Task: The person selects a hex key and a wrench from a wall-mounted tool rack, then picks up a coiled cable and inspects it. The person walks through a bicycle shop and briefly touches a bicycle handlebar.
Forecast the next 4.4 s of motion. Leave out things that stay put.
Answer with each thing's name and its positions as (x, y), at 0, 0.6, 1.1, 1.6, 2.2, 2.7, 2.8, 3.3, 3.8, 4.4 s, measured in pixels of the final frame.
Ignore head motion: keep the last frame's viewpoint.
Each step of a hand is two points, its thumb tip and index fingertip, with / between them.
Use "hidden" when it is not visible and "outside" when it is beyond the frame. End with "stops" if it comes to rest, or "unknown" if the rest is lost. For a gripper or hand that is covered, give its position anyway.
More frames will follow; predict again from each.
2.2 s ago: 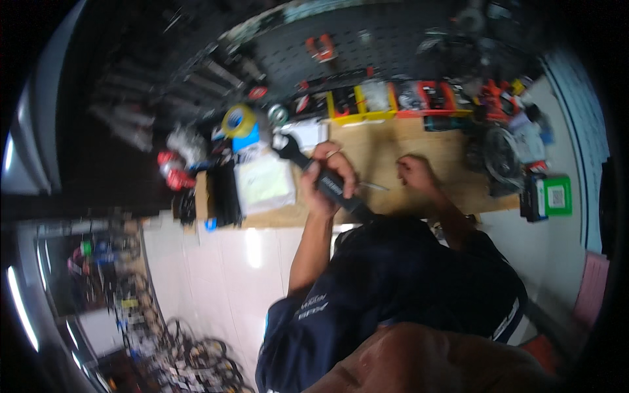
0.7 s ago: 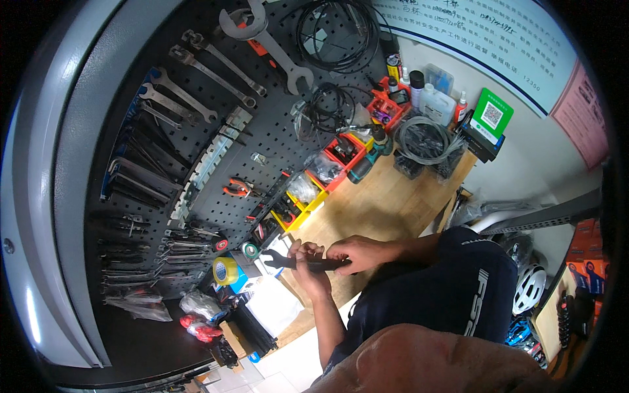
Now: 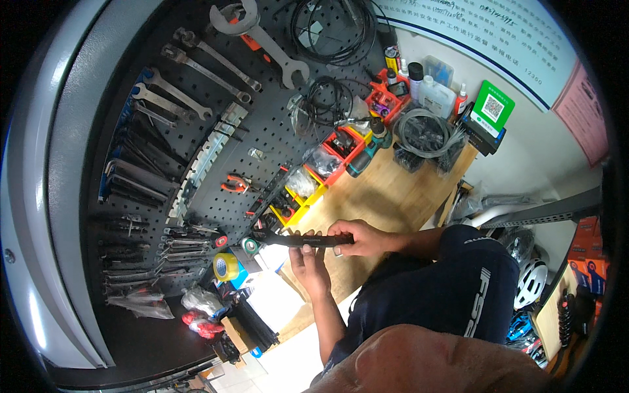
black pedal wrench: (303, 240) (305, 240) (312, 243) (309, 241) (306, 241) (306, 239) (306, 239) (307, 235) (311, 223) (293, 85)
left hand: (307, 247)/(297, 234) (304, 246)/(296, 234) (300, 245)/(307, 232) (300, 246)/(304, 231) (296, 247)/(300, 231) (295, 244)/(298, 228) (295, 244)/(299, 228) (299, 242)/(299, 227) (307, 230)/(305, 215) (318, 226)/(317, 216)
right hand: (337, 251)/(331, 239) (337, 249)/(330, 241) (335, 251)/(331, 254) (337, 249)/(333, 249) (343, 262)/(339, 258) (343, 262)/(337, 258) (342, 263)/(338, 259) (339, 262)/(336, 254) (337, 253)/(338, 245) (305, 128)/(314, 113)

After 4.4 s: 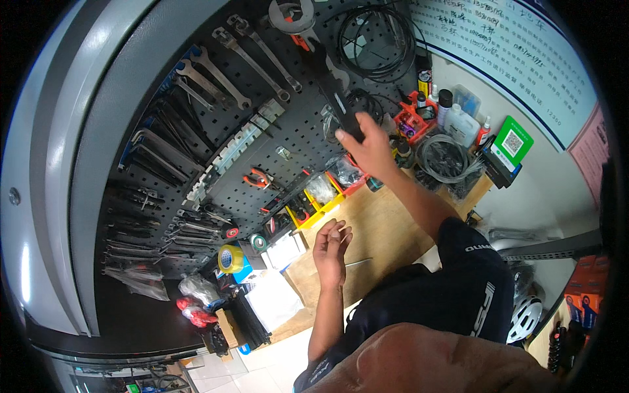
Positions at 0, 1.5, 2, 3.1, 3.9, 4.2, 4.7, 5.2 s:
black pedal wrench: (333, 92) (404, 20) (422, 24) (420, 10) (419, 13) (409, 20) (406, 22) (399, 15)
left hand: (334, 232)/(334, 222) (341, 250)/(343, 242) (342, 253)/(345, 246) (347, 251)/(350, 245) (350, 252)/(354, 247) (351, 253)/(356, 248) (351, 255)/(355, 252) (351, 256)/(355, 255)
right hand: (338, 135)/(348, 123) (400, 44)/(412, 37) (425, 44)/(434, 41) (429, 23)/(428, 30) (424, 26)/(418, 19) (412, 31)/(410, 20) (410, 26)/(403, 21) (402, 20)/(400, 12)

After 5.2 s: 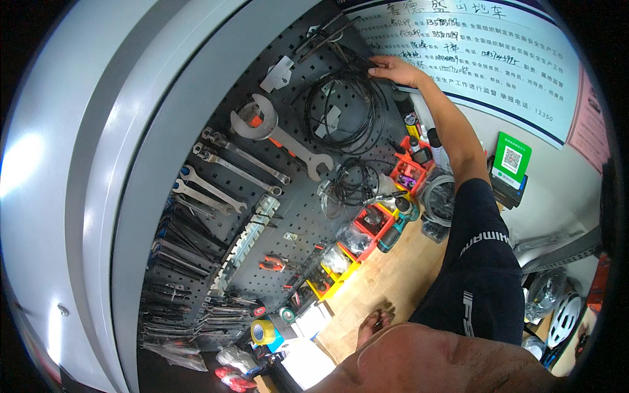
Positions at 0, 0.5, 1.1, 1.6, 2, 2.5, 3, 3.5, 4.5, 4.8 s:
black pedal wrench: (366, 65) (357, 62) (351, 54) hidden hidden hidden hidden hidden hidden hidden
left hand: (375, 315)/(379, 313) (376, 315)/(381, 313) (376, 319)/(379, 317) (377, 318)/(383, 313) (369, 321)/(375, 316) (365, 339)/(369, 336) (367, 346)/(370, 341) stops
right hand: (369, 71)/(367, 60) (361, 68)/(359, 54) (355, 67)/(356, 52) (356, 59)/(351, 56) (400, 69)/(396, 68) (384, 269)/(383, 274) (389, 298)/(394, 295) stops

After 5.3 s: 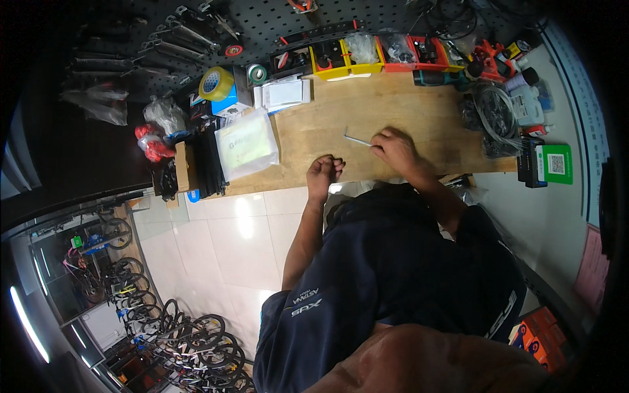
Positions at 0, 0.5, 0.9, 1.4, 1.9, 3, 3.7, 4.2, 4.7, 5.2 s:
silver L-shaped hex key: (360, 141) (357, 139) (351, 133) (344, 130) (336, 141) (334, 144) (333, 158) (341, 164) (337, 150) (368, 103)
left hand: (328, 159)/(332, 157) (328, 159)/(333, 157) (328, 159)/(333, 157) (328, 159)/(332, 157) (328, 148)/(331, 141) (293, 145)/(306, 137) (307, 150)/(320, 153) (312, 153)/(319, 154) (311, 158)/(316, 151) (316, 170)/(319, 164)
right hand: (374, 148)/(376, 143) (368, 145)/(366, 146) (357, 148)/(353, 146) (353, 154)/(351, 150) (354, 156)/(355, 150) (362, 142)/(364, 134) (346, 163)/(342, 153) (344, 169)/(341, 166) (345, 171)/(345, 171) (367, 125)/(360, 122)

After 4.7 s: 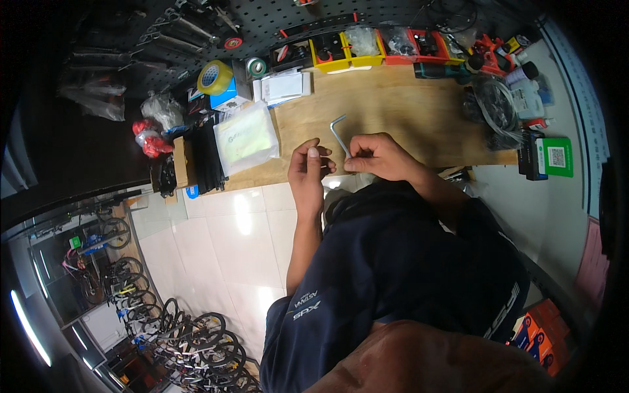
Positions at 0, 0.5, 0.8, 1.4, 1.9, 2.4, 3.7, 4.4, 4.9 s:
silver L-shaped hex key: (340, 140) (370, 94) (364, 96) (333, 124) (288, 171) (248, 197) hidden hidden hidden
wide workbench drawer: hidden hidden hidden (313, 180) (310, 181) (311, 185) (325, 195) (350, 183) (337, 176)
left hand: (313, 149)/(318, 142) (318, 162)/(320, 156) (322, 165)/(325, 160) (278, 189)/(280, 184) (264, 179)/(268, 174) (273, 187)/(275, 184) (257, 215)/(258, 215) (250, 204)/(252, 205) (243, 191)/(245, 189)
right hand: (348, 162)/(348, 162) (369, 116)/(362, 113) (367, 120)/(360, 114) (340, 147)/(336, 141) (296, 190)/(295, 185) (255, 206)/(258, 204) (364, 193)/(364, 205) (358, 188)/(354, 200) (336, 188)/(340, 189)

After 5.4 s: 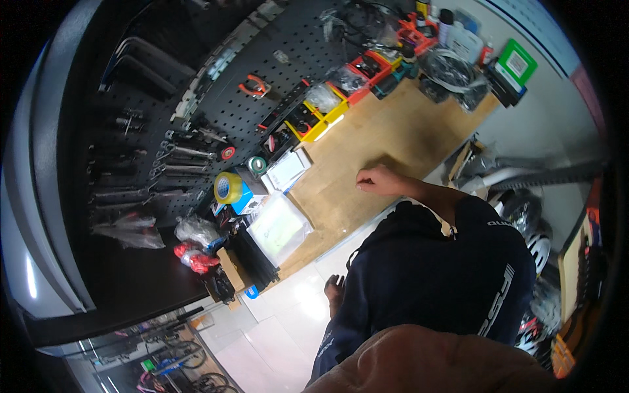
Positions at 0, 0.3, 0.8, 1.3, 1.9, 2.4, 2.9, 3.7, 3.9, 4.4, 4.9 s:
left hand: (339, 277)/(335, 275) (355, 289)/(355, 292) (323, 272)/(327, 271) (309, 225)/(321, 237) stops
right hand: (359, 187)/(359, 183) (346, 185)/(348, 182) (342, 183)/(347, 179) (343, 181)/(346, 179) (342, 182)/(346, 179) (321, 160)/(324, 160) (281, 115)/(289, 116) stops

